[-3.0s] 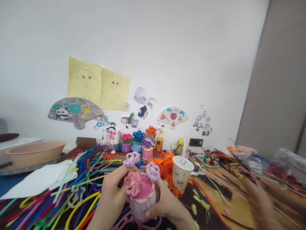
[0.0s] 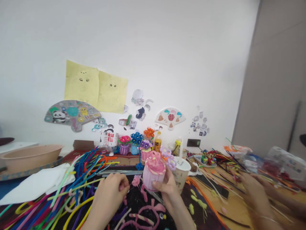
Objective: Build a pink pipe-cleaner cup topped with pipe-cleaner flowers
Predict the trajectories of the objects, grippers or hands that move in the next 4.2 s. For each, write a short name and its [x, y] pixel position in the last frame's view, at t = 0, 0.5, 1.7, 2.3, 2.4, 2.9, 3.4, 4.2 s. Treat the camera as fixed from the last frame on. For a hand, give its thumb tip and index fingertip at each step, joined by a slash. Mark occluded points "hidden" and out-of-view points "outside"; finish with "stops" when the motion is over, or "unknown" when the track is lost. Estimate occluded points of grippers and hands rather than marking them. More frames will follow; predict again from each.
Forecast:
pink pipe-cleaner cup with flowers: [154, 172] [155, 173] [145, 201] [145, 201] [144, 201] [143, 203] [144, 204] [143, 207]
small pink pipe-cleaner flower: hidden [123, 177] [115, 158] [119, 163] [123, 166] [131, 166] [125, 166] [136, 178]
left hand: [125, 187]/[127, 191] [124, 167]/[123, 172] [128, 169]/[129, 170] [125, 173]/[130, 177] [126, 173]/[130, 180] [133, 178]/[137, 183] [134, 182]/[136, 185] [140, 189]/[142, 197]
right hand: [154, 184]/[161, 159] [156, 185]/[160, 160] [151, 225]/[140, 177] [150, 223]/[141, 177] [150, 224]/[140, 178] [150, 229]/[138, 180] outside/[138, 182] outside/[138, 184]

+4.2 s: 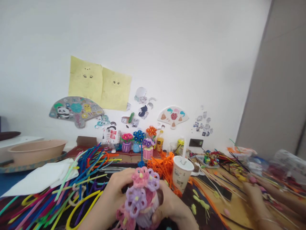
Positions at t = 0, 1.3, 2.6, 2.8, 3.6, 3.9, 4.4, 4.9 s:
pink pipe-cleaner cup with flowers: [145, 206] [145, 204] [151, 180] [150, 179] [147, 189] [143, 198] [144, 197] [142, 199]
small pink pipe-cleaner flower: [141, 176] [139, 171] [148, 147] [146, 144] [149, 153] [129, 160] [124, 167] [128, 159]
left hand: [143, 187]/[144, 195] [138, 185]/[142, 191] [140, 177]/[142, 175] [143, 177]/[144, 178] [131, 171]/[135, 167] [137, 183]/[141, 179] [140, 179]/[136, 182] [140, 181]/[136, 181]
right hand: outside/[140, 182] [154, 229]/[141, 177] [156, 195]/[152, 165] [154, 194]/[150, 163] [157, 202]/[150, 164] [157, 211]/[145, 165] [156, 205]/[146, 167] [155, 210]/[143, 170]

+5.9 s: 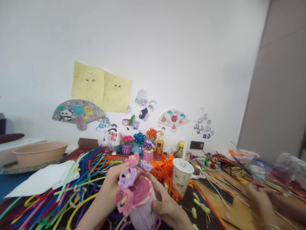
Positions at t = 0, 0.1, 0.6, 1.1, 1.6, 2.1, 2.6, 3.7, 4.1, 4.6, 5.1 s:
pink pipe-cleaner cup with flowers: [142, 202] [142, 202] [144, 201] [144, 200] [144, 200] [144, 198] [143, 200] [145, 198] [146, 199] [147, 190] [145, 185]
small pink pipe-cleaner flower: [134, 160] [135, 160] [126, 167] [134, 168] [137, 167] [134, 160] [135, 157] [134, 163] [137, 164] [141, 155] [138, 150]
right hand: [156, 209]/[142, 173] [156, 210]/[142, 173] [157, 210]/[145, 172] [157, 207]/[145, 169] [158, 208]/[143, 170] [156, 212]/[146, 170] [156, 210]/[143, 174] [159, 207]/[149, 172] [159, 207]/[151, 171] [156, 199]/[151, 168] [150, 192]/[150, 169]

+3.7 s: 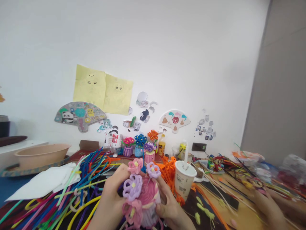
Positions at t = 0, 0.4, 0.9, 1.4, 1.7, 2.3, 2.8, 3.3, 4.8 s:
pink pipe-cleaner cup with flowers: [146, 203] [148, 203] [149, 194] [147, 189] [146, 189] [146, 187] [144, 195] stops
small pink pipe-cleaner flower: [135, 165] [138, 167] [143, 158] [139, 153] [139, 154] [148, 154] [132, 162] [137, 155] [148, 192]
left hand: [143, 185]/[141, 185] [142, 188]/[145, 178] [137, 182]/[138, 173] [142, 180]/[143, 183] [138, 179]/[140, 184] [138, 177]/[136, 178] [144, 183]/[137, 185] [144, 185]/[138, 185] [137, 179]/[141, 169]
right hand: [161, 213]/[151, 175] [161, 213]/[153, 174] [158, 204]/[153, 171] [151, 196]/[152, 172] [149, 201]/[150, 171] unknown

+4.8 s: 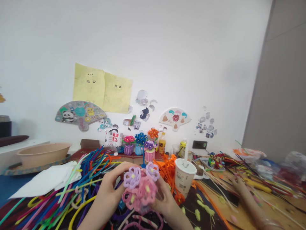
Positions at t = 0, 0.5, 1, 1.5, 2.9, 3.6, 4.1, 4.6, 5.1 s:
pink pipe-cleaner cup with flowers: [142, 195] [142, 199] [141, 196] [141, 201] [136, 195] [142, 196] [140, 193] stops
small pink pipe-cleaner flower: [147, 190] [151, 172] [141, 157] [147, 160] [152, 166] [153, 166] [146, 163] stops
left hand: [136, 178]/[140, 168] [140, 186]/[142, 175] [141, 179]/[137, 169] [143, 177]/[141, 172] [141, 179]/[140, 178] [144, 183]/[147, 180] [141, 182]/[143, 176] [138, 166]/[140, 164] [138, 162]/[143, 160]
right hand: [152, 203]/[144, 171] [153, 197]/[146, 172] [152, 196]/[143, 172] [151, 207]/[143, 172] [140, 185]/[143, 175] [148, 183]/[151, 172] [144, 185]/[150, 168] [148, 178]/[148, 164] [148, 175]/[150, 161]

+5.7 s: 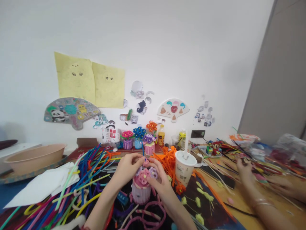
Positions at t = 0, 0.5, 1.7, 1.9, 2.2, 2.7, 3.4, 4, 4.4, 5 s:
pink pipe-cleaner cup with flowers: [141, 189] [141, 189] [141, 189] [141, 189] [141, 189] [141, 189] [141, 189] [143, 186] [133, 166] [125, 161]
small pink pipe-cleaner flower: [145, 163] [144, 165] [145, 166] [145, 166] [146, 166] [152, 164] [152, 164] [154, 165] [132, 143] [122, 137]
left hand: [145, 158]/[146, 159] [148, 163]/[148, 159] [136, 157]/[139, 155] [132, 163]/[136, 162] [134, 165]/[138, 166] [135, 164]/[138, 165] [133, 164]/[135, 163] [145, 192]/[148, 178] [136, 168]/[134, 158] [127, 161]/[125, 153]
right hand: [147, 175]/[150, 160] [146, 175]/[148, 158] [145, 174]/[146, 158] [145, 174]/[145, 159] [146, 175]/[145, 159] [155, 164]/[149, 156] [189, 166]/[185, 164] [202, 183]/[196, 184] [173, 184]/[164, 181] [142, 196]/[144, 190]

